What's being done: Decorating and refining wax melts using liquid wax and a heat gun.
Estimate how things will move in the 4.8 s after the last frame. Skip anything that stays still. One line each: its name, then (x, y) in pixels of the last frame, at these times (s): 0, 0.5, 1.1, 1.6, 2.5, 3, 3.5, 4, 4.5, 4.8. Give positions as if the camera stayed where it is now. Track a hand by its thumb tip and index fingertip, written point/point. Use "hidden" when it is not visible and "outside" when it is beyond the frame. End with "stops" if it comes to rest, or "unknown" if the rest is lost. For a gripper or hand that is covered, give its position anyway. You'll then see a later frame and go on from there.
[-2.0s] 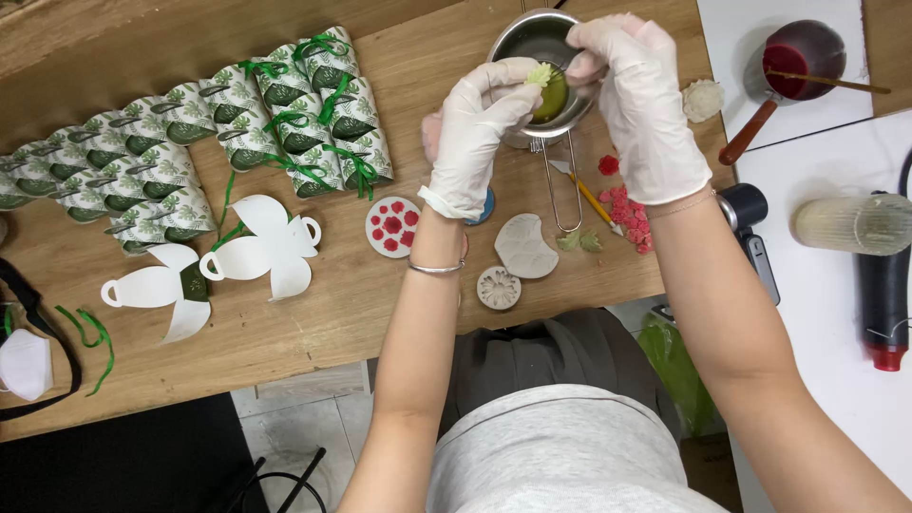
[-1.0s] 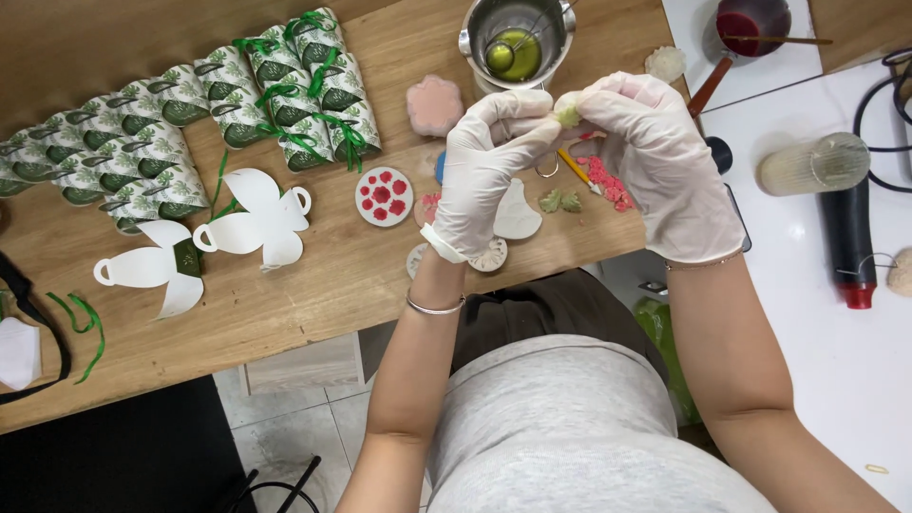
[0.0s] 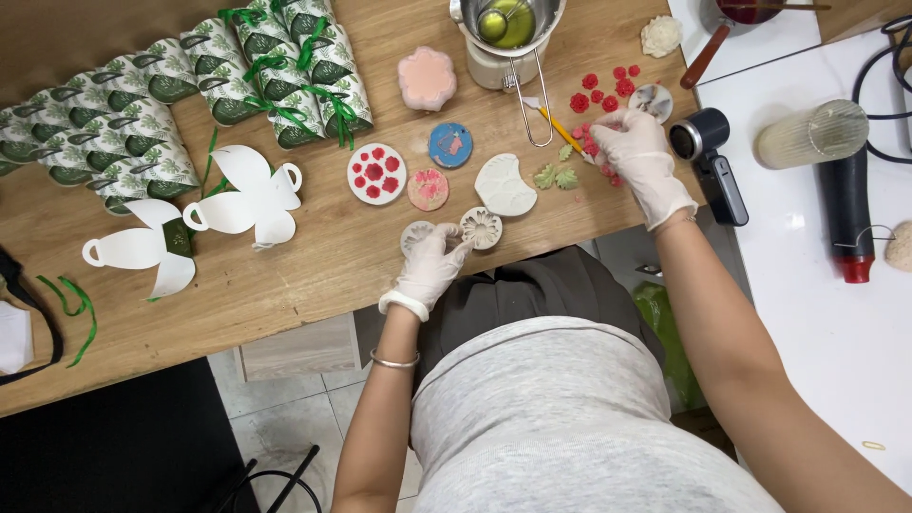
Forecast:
steel melting pot with wire handle: (509, 17) (509, 17) (509, 17) (509, 17) (508, 21) outside (475, 18) (419, 40) (448, 68) (468, 114)
small metal spoon: (500, 21) (500, 21) (508, 10) (511, 9) outside outside outside outside outside (444, 92)
round white flower mold: (482, 228) (486, 235) (486, 235) (481, 227) (462, 225) stops
left hand: (470, 243)/(458, 233) (505, 185)/(481, 167) (497, 195)/(472, 178) (469, 222)/(459, 209) (512, 93)/(524, 110) (542, 76)/(553, 94) (487, 97)/(503, 124) (428, 135)/(454, 157) (481, 174)/(475, 181) (491, 211)/(486, 219)
right hand: (591, 127)/(593, 129) outside outside outside outside (578, 8)/outside (559, 79)/(528, 82) (573, 29)/(532, 46) (532, 68)/(541, 61) (498, 123)/(511, 95)

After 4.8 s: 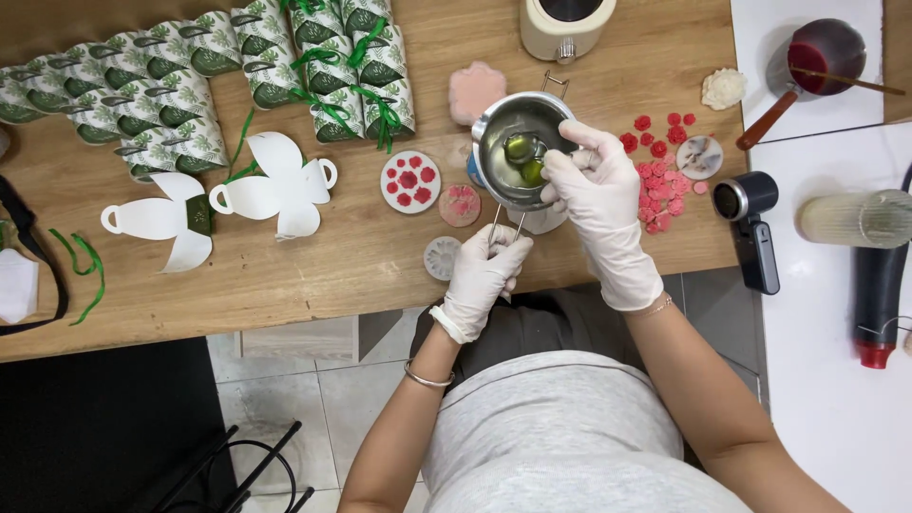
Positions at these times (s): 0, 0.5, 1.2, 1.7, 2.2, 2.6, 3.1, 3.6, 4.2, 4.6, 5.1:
steel melting pot with wire handle: (527, 150) (499, 169) (499, 171) (469, 173) (495, 181) (488, 181) (493, 182) (490, 179) (492, 177) (494, 177) (517, 173)
small metal spoon: (529, 150) (517, 167) (506, 188) (528, 178) (506, 183) (487, 182) (487, 184) (483, 181) (484, 187) (482, 178) (545, 176)
left hand: (527, 242)/(519, 248) (510, 254)/(503, 262) (507, 257)/(500, 264) (475, 254)/(473, 259) (494, 264)/(490, 272) (492, 265)/(488, 273) (495, 265)/(491, 275) (494, 263)/(490, 271) (495, 260)/(492, 270) (496, 261)/(492, 270) (504, 258)/(499, 269)
right hand: (551, 157)/(568, 128) (571, 152)/(565, 143) (585, 171)/(571, 170) (606, 167)/(590, 162) (572, 171)/(561, 163) (557, 196)/(548, 179) (555, 182)/(546, 167) (555, 198)/(542, 178) (553, 184)/(545, 169) (549, 196)/(536, 175) (571, 214)/(555, 189)

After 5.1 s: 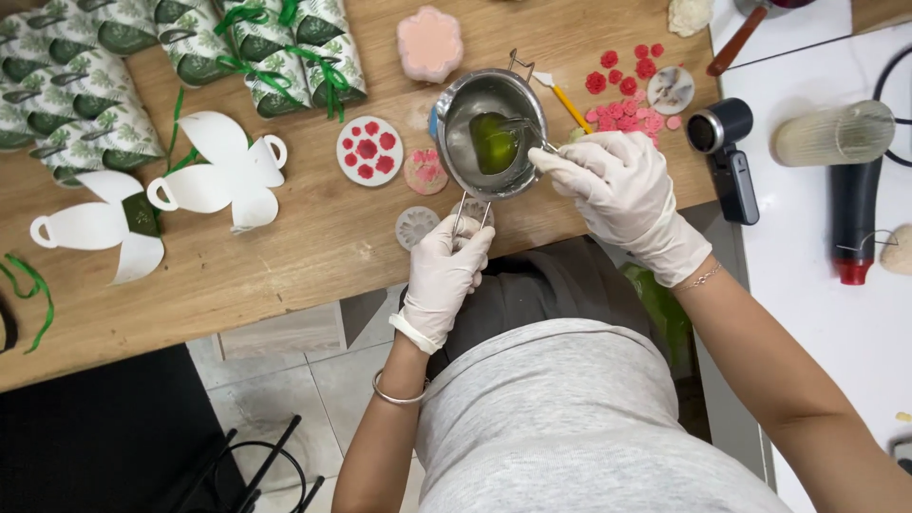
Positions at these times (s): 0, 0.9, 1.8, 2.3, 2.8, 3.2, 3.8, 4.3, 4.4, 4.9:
steel melting pot with wire handle: (490, 134) (553, 124) (591, 122) (582, 119) (551, 118) (465, 119) (365, 142) (405, 137) (418, 137) (472, 136)
small metal spoon: (522, 133) (595, 134) (653, 131) (613, 118) (565, 133) (551, 112) (520, 126) (509, 124) (511, 124) (492, 132)
left hand: (490, 229)/(486, 241) (534, 227)/(527, 233) (561, 221)/(553, 228) (558, 219)/(549, 227) (532, 218)/(526, 226) (469, 213)/(468, 220) (402, 229)/(402, 234) (429, 226)/(429, 230) (437, 224)/(438, 230) (475, 225)/(474, 233)
right hand: (555, 172)/(535, 147) (628, 182)/(616, 151) (720, 160)/(713, 142) (645, 128)/(646, 110) (639, 111)/(624, 110) (635, 93)/(614, 90) (564, 114)/(556, 108) (531, 151)/(522, 127) (538, 148)/(531, 127) (516, 137)/(511, 120)

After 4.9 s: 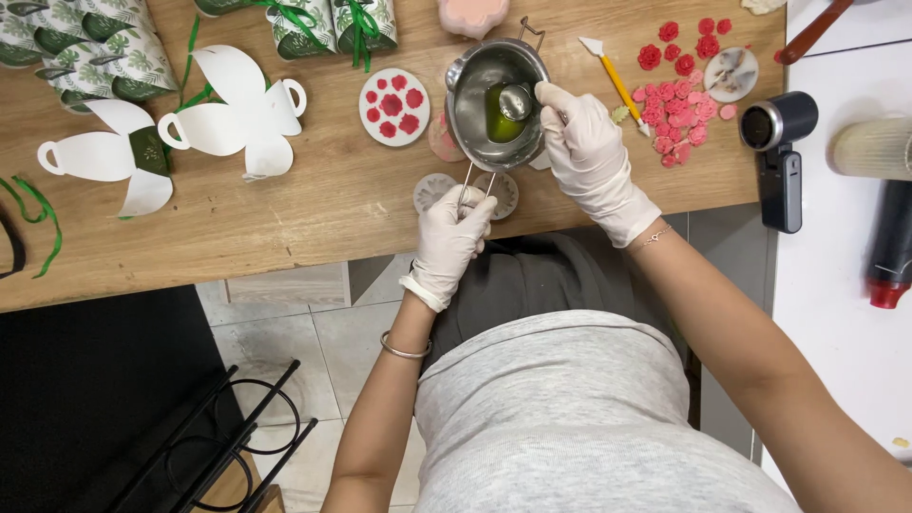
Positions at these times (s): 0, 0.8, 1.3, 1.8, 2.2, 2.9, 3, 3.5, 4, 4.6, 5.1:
steel melting pot with wire handle: (499, 104) (455, 110) (413, 109) (427, 107) (465, 108) (479, 107) (474, 108) (427, 110) (430, 112) (437, 109) (476, 107)
small metal spoon: (522, 101) (545, 94) (538, 105) (539, 96) (513, 101) (513, 105) (520, 102) (550, 98) (545, 95) (553, 75) (507, 101)
left hand: (492, 200)/(489, 208) (461, 200)/(461, 207) (431, 200)/(431, 207) (441, 199)/(441, 206) (466, 199)/(466, 208) (477, 202)/(474, 209) (473, 203)/(471, 209) (440, 198)/(441, 207) (443, 200)/(443, 208) (446, 198)/(447, 208) (473, 202)/(471, 212)
right hand: (546, 110)/(544, 90) (612, 84)/(601, 76) (563, 116)/(561, 97) (559, 134)/(551, 106) (563, 111)/(560, 92) (576, 94)/(564, 85) (580, 94)/(570, 85) (596, 96)/(589, 84) (573, 110)/(571, 88) (627, 72)/(617, 64) (539, 110)/(533, 89)

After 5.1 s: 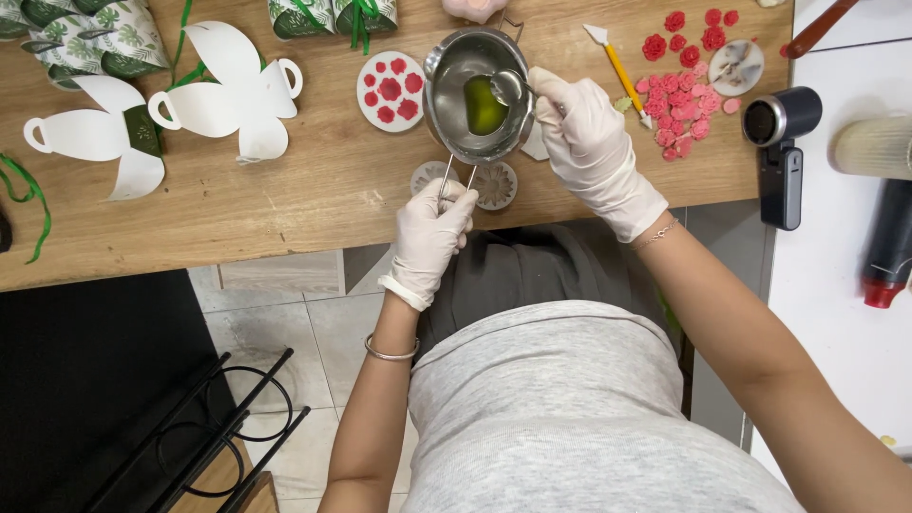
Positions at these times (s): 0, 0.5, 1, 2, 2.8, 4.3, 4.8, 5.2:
steel melting pot with wire handle: (479, 94) (494, 96) (469, 99) (440, 93) (446, 93) (513, 96) (513, 96) (482, 89)
small metal spoon: (512, 88) (519, 98) (555, 87) (566, 104) (572, 95) (541, 102) (550, 96) (592, 104)
left hand: (473, 192)/(471, 203) (485, 196)/(480, 205) (468, 193)/(466, 203) (447, 189)/(448, 195) (452, 188)/(452, 197) (498, 194)/(492, 206) (498, 193)/(493, 203) (478, 184)/(476, 194)
right hand: (544, 99)/(539, 76) (571, 87)/(564, 77) (632, 78)/(618, 68) (594, 120)/(591, 99) (602, 116)/(600, 95) (599, 91)/(589, 82) (616, 89)/(606, 78) (665, 100)/(654, 90)

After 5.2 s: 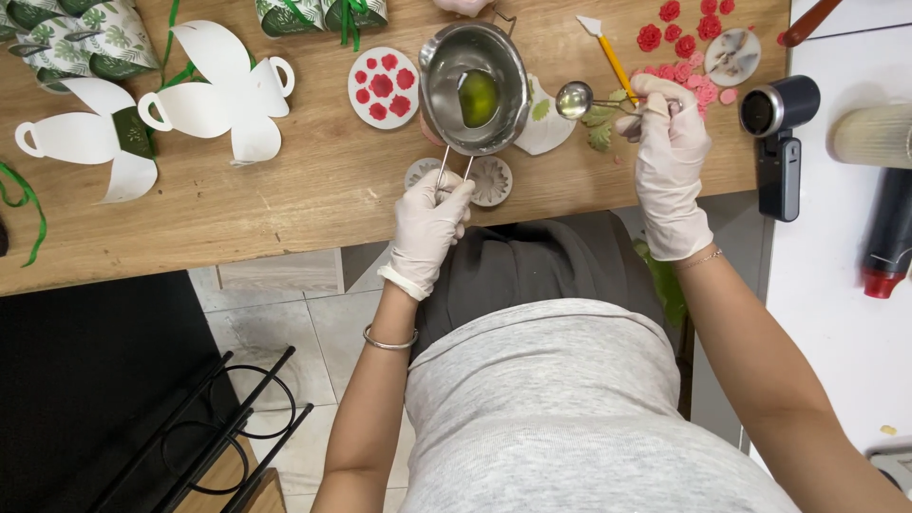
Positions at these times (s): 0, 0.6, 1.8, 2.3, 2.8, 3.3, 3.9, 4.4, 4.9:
steel melting pot with wire handle: (473, 88) (475, 87) (537, 90) (498, 88) (439, 81) (444, 86) (449, 87) (487, 89) (519, 89)
small metal spoon: (584, 101) (584, 110) (553, 97) (579, 96) (582, 115) (573, 117) (573, 117) (562, 87) (532, 89)
left hand: (471, 183)/(469, 194) (471, 184)/(469, 195) (515, 187)/(510, 197) (486, 181)/(481, 195) (444, 177)/(444, 186) (448, 181)/(448, 190) (451, 182)/(451, 193) (478, 184)/(474, 196) (502, 187)/(494, 199)
right hand: (657, 96)/(646, 85) (609, 131)/(606, 111) (590, 109)/(587, 90) (669, 88)/(647, 82) (632, 116)/(625, 107) (599, 135)/(593, 115) (597, 140)/(593, 117) (633, 90)/(624, 75) (563, 103)/(562, 80)

